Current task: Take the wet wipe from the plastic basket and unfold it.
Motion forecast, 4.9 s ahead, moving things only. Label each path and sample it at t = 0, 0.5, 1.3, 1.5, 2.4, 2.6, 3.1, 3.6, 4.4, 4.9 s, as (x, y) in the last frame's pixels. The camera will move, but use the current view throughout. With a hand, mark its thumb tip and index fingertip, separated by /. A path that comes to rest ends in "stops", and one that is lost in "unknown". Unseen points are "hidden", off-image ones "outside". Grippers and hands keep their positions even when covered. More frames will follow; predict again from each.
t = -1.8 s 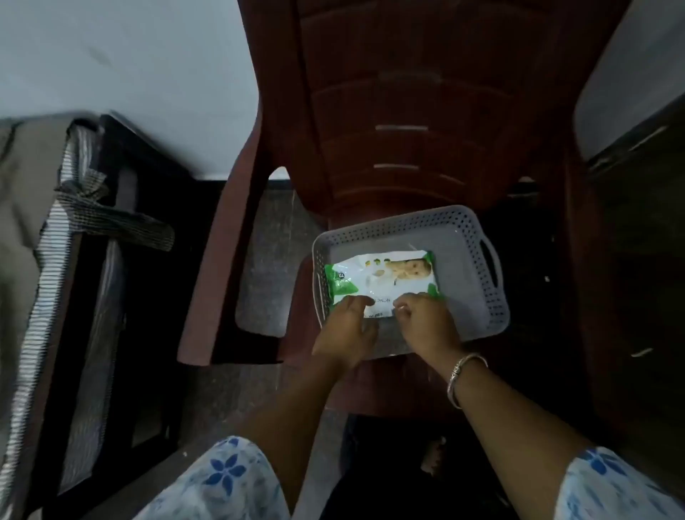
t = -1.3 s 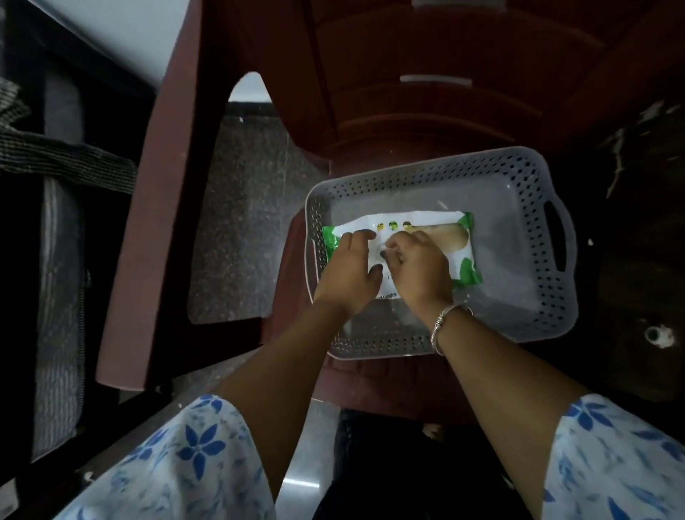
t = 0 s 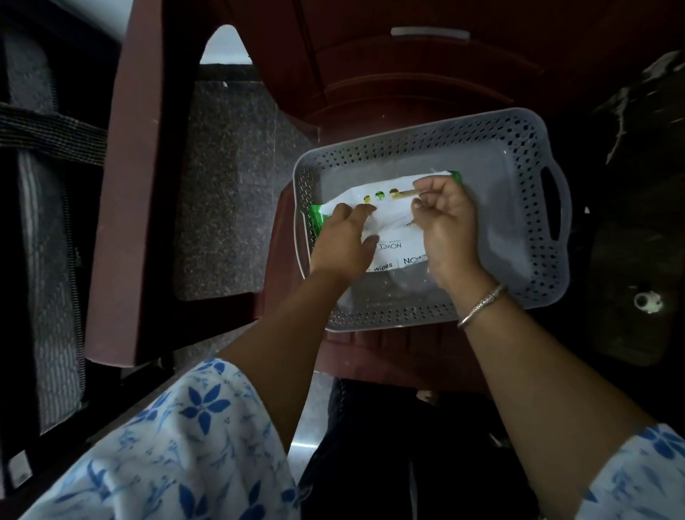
white wet wipe: (398, 220) (423, 192) (535, 319) outside hidden hidden hidden hidden hidden hidden
white and green wet wipe pack: (387, 222) (413, 237) stops
left hand: (374, 237)/(370, 205) (418, 218)/(407, 194) (535, 244)/(548, 278) unknown
right hand: (414, 207)/(416, 188) (453, 170)/(453, 159) (596, 270)/(608, 243) outside unknown

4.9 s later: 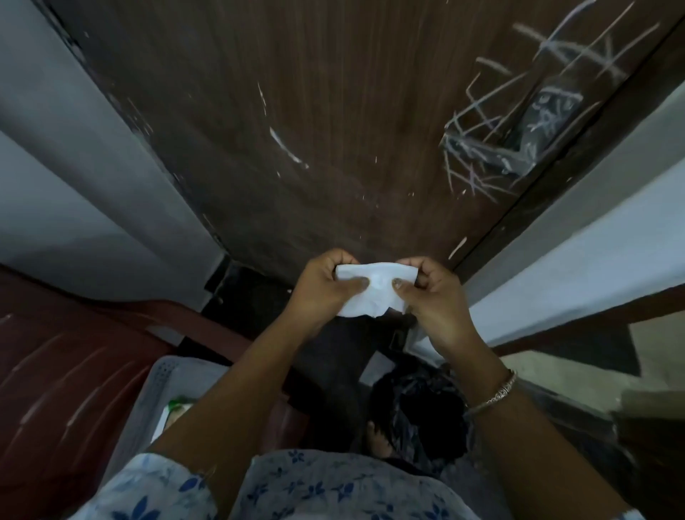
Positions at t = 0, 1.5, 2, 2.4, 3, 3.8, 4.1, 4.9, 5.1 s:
white wet wipe: (377, 287) (351, 367) (353, 369) (253, 429) (211, 446) (162, 466) (154, 464) (415, 257) (472, 228)
white wet wipe: (377, 369) (372, 365) (352, 347) (266, 429) hidden hidden hidden hidden hidden
white and green wet wipe pack: (173, 418) (173, 418) (173, 418) (173, 418) (156, 468) (151, 474) (124, 494) (124, 494) hidden
left hand: (367, 281)/(358, 279) (347, 368)/(349, 360) (342, 372)/(343, 365) (249, 431)/(250, 420) (184, 476)/(164, 468) (167, 479)/(144, 474) (146, 465)/(132, 452) (396, 256)/(406, 243) (448, 217)/(466, 217)
right hand: (393, 283)/(394, 270) (360, 375)/(362, 377) (366, 363)/(363, 357) (272, 422)/(261, 424) (168, 451)/(158, 459) (169, 460)/(157, 457) (156, 458)/(133, 455) (434, 250)/(432, 244) (497, 228)/(498, 215)

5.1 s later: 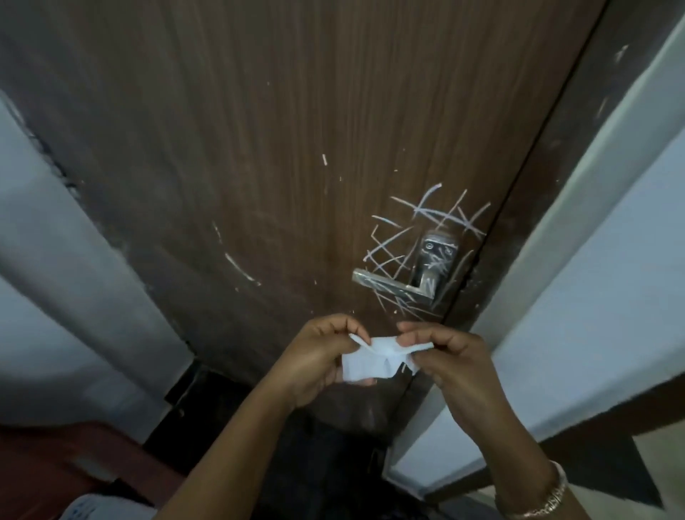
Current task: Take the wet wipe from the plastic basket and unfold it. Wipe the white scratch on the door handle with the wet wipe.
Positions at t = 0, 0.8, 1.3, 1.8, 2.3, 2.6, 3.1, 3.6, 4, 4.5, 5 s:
white wet wipe: (378, 357) (379, 302) (429, 292) (426, 241) (434, 243) (445, 244) (440, 242) (461, 251) (465, 268) stops
left hand: (358, 344)/(367, 348) (379, 296)/(385, 282) (396, 269)/(404, 264) (370, 260)/(373, 255) (357, 262)/(359, 260) (368, 257)/(370, 256) (365, 264)/(367, 263) (367, 266)/(368, 264) (362, 270)/(364, 270) (364, 269)/(365, 270) (359, 271)/(360, 272)
right hand: (406, 356)/(396, 347) (402, 305)/(407, 271) (426, 289)/(430, 267) (438, 241)/(443, 229) (450, 249)/(446, 235) (457, 252)/(454, 239) (451, 249)/(452, 236) (466, 258)/(465, 238) (463, 271)/(466, 253) stops

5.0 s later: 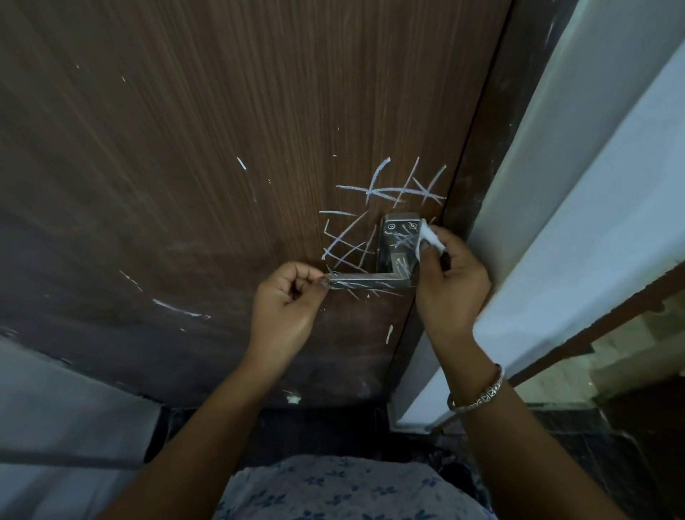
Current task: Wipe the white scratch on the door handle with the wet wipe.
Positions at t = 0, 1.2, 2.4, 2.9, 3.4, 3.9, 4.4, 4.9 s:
white wet wipe: (430, 237) (417, 275) (383, 291) (381, 291) (369, 290) (363, 299) (365, 268) (368, 268)
left hand: (325, 278)/(327, 281) (315, 276)/(319, 279) (316, 289)/(322, 273) (316, 294)/(323, 272) (315, 305)/(317, 279) (367, 322)/(370, 293) (370, 283)/(360, 277) (362, 281)/(360, 279)
right hand: (430, 244)/(431, 222) (415, 282)/(415, 263) (381, 288)/(384, 281) (378, 288)/(380, 283) (364, 285)/(365, 281) (362, 297)/(364, 292) (376, 311)/(370, 301) (417, 255)/(407, 250)

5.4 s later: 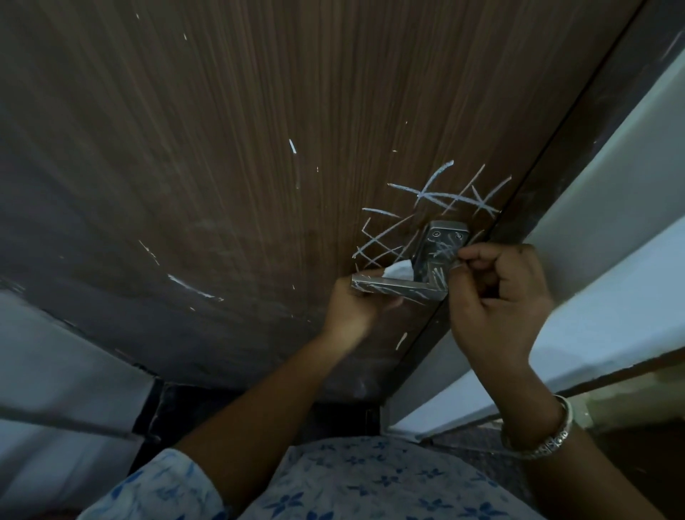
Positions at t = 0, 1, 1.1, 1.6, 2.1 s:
white wet wipe: (399, 270) (408, 265) (412, 262) (419, 237) (417, 248)
left hand: (395, 296)/(395, 281) (384, 232)/(411, 269) (401, 233)/(416, 258) (424, 227)/(421, 242) (420, 236)/(417, 252)
right hand: (464, 261)/(459, 254) (451, 265)/(449, 256) (453, 265)/(450, 257) (445, 265)/(442, 257) (436, 265)/(433, 257)

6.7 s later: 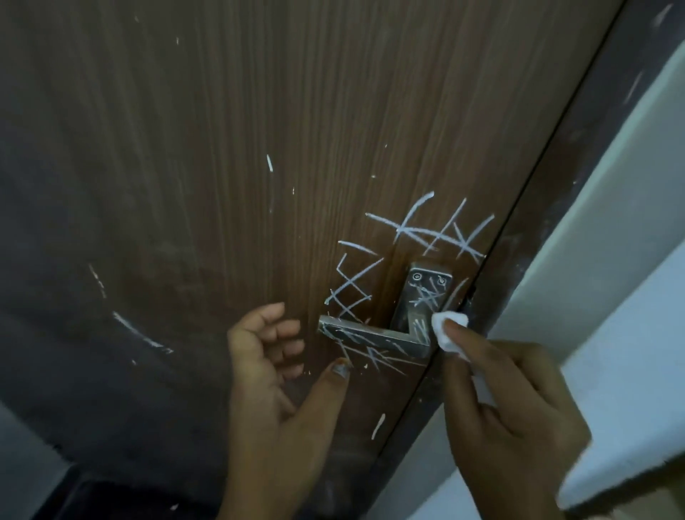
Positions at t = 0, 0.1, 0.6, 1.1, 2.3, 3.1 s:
white wet wipe: (449, 329) (443, 309) (429, 272) (421, 277) (439, 274) (438, 278)
left hand: (354, 375)/(294, 302) (350, 363)/(301, 303) (342, 357)/(326, 296) (327, 356)/(323, 297) (325, 337)/(332, 304) (327, 330)/(333, 316)
right hand: (454, 340)/(447, 322) (462, 312)/(454, 291) (431, 283)/(435, 261) (422, 288)/(423, 280) (441, 280)/(438, 279) (438, 290)/(436, 285)

